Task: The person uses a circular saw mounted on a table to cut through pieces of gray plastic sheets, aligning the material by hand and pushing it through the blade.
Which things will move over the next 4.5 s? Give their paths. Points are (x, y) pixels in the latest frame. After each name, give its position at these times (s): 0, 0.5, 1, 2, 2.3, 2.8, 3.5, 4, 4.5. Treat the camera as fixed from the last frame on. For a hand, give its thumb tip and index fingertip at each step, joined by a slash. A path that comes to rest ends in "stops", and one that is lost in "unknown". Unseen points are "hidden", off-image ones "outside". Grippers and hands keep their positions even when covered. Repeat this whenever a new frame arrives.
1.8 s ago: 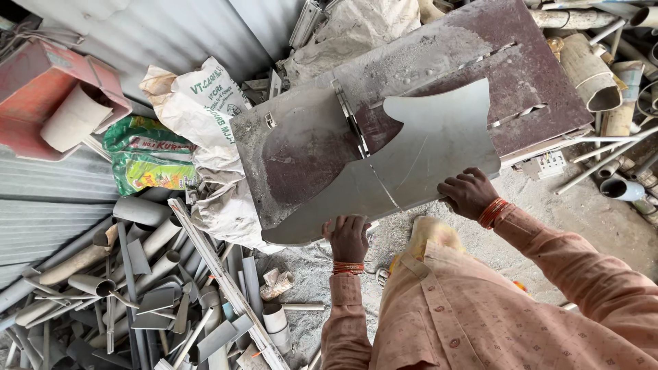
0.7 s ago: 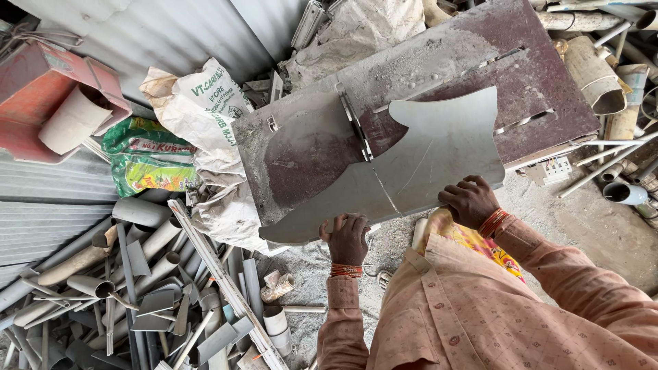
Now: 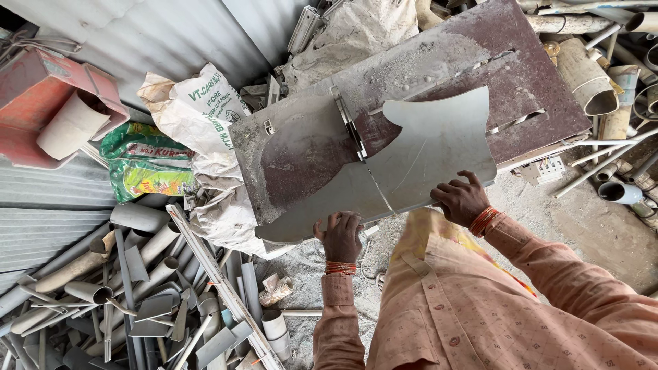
large curved gray plastic sheet: (436, 148) (437, 147) (437, 144) (521, 37) (499, 70) stops
tapered gray plastic sheet: (329, 205) (328, 203) (328, 200) (322, 184) (316, 185) (336, 219) (393, 220) (399, 215) (400, 210)
left hand: (358, 223)/(359, 218) (359, 222)/(358, 216) (358, 217)/(357, 212) (329, 252)/(325, 246) (311, 232)/(322, 231) (355, 237)/(365, 236) (353, 233)/(354, 234) (344, 192)/(343, 197) (341, 194)/(343, 204)
right hand: (436, 199)/(438, 197) (436, 199)/(436, 197) (434, 198)/(434, 197) (508, 108)/(499, 96) (487, 160)/(483, 150) (437, 247)/(433, 241) (428, 191)/(435, 181) (433, 183)/(440, 179) (429, 179)/(439, 177)

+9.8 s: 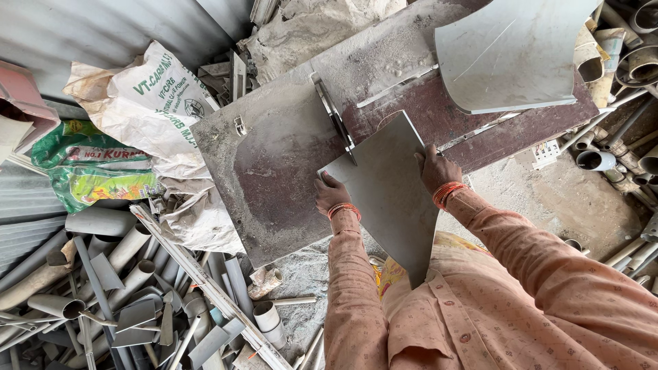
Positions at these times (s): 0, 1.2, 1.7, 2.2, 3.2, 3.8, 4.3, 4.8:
left hand: (325, 174)/(328, 183) (324, 172)/(329, 184) (324, 171)/(328, 181) (323, 170)/(327, 182) (322, 168)/(327, 180) (321, 169)/(326, 179) (320, 167)/(324, 177) (320, 166)/(320, 171)

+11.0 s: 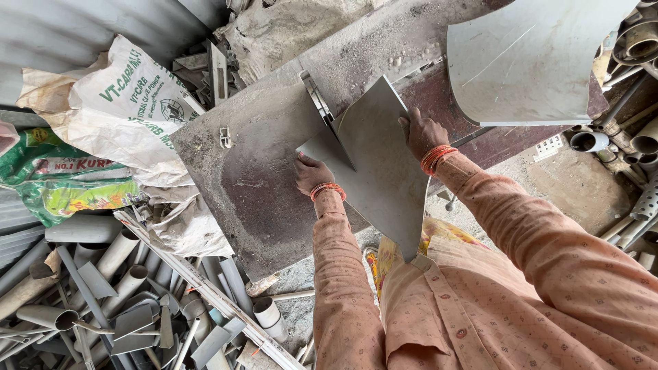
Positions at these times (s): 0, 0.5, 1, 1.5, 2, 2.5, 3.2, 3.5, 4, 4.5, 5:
tapered gray plastic sheet: (373, 161) (373, 159) (372, 158) (371, 156) (370, 154) (369, 153) (368, 149) (368, 147) (369, 145) (368, 143) (378, 173)
left hand: (300, 153)/(307, 160) (299, 152)/(307, 159) (298, 150)/(307, 158) (297, 148)/(305, 157) (295, 146)/(303, 155) (294, 145)/(300, 153) (292, 141)/(299, 149) (291, 140)/(297, 147) (291, 138)/(299, 146) (289, 133)/(296, 143) (316, 173)/(305, 177)
right hand: (402, 118)/(412, 119) (401, 116)/(411, 117) (401, 114)/(410, 115) (399, 112)/(408, 113) (398, 111)/(409, 112) (397, 109)/(407, 108) (396, 105)/(405, 105) (395, 103)/(405, 103) (395, 101)/(405, 102) (393, 97)/(403, 98) (403, 135)/(410, 120)

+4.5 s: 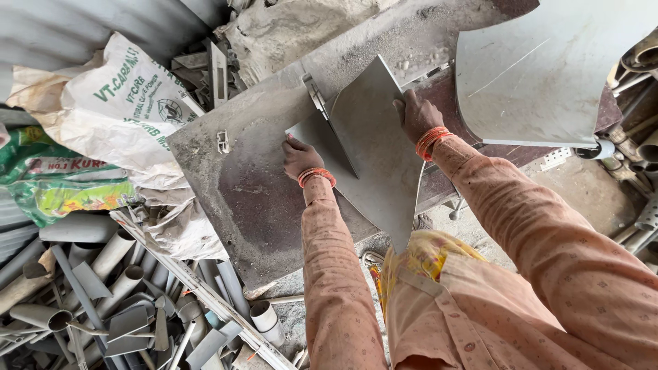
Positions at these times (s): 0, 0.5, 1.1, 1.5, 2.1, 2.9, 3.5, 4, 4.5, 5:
tapered gray plastic sheet: (368, 146) (378, 177) (379, 176) (367, 146) (367, 143) (367, 142) (365, 140) (364, 137) stops
left hand: (288, 135)/(295, 145) (315, 176)/(304, 179) (341, 198)/(342, 203) (325, 169)/(324, 174) (327, 169)/(322, 169) (326, 162)/(316, 161) (324, 159)/(315, 160) (322, 158)/(317, 161) stops
right hand: (395, 100)/(405, 101) (405, 138)/(412, 123) (422, 167)/(432, 163) (405, 128)/(415, 133) (405, 124)/(416, 132) (406, 122)/(416, 125) (403, 120)/(416, 124) (403, 117)/(415, 124) stops

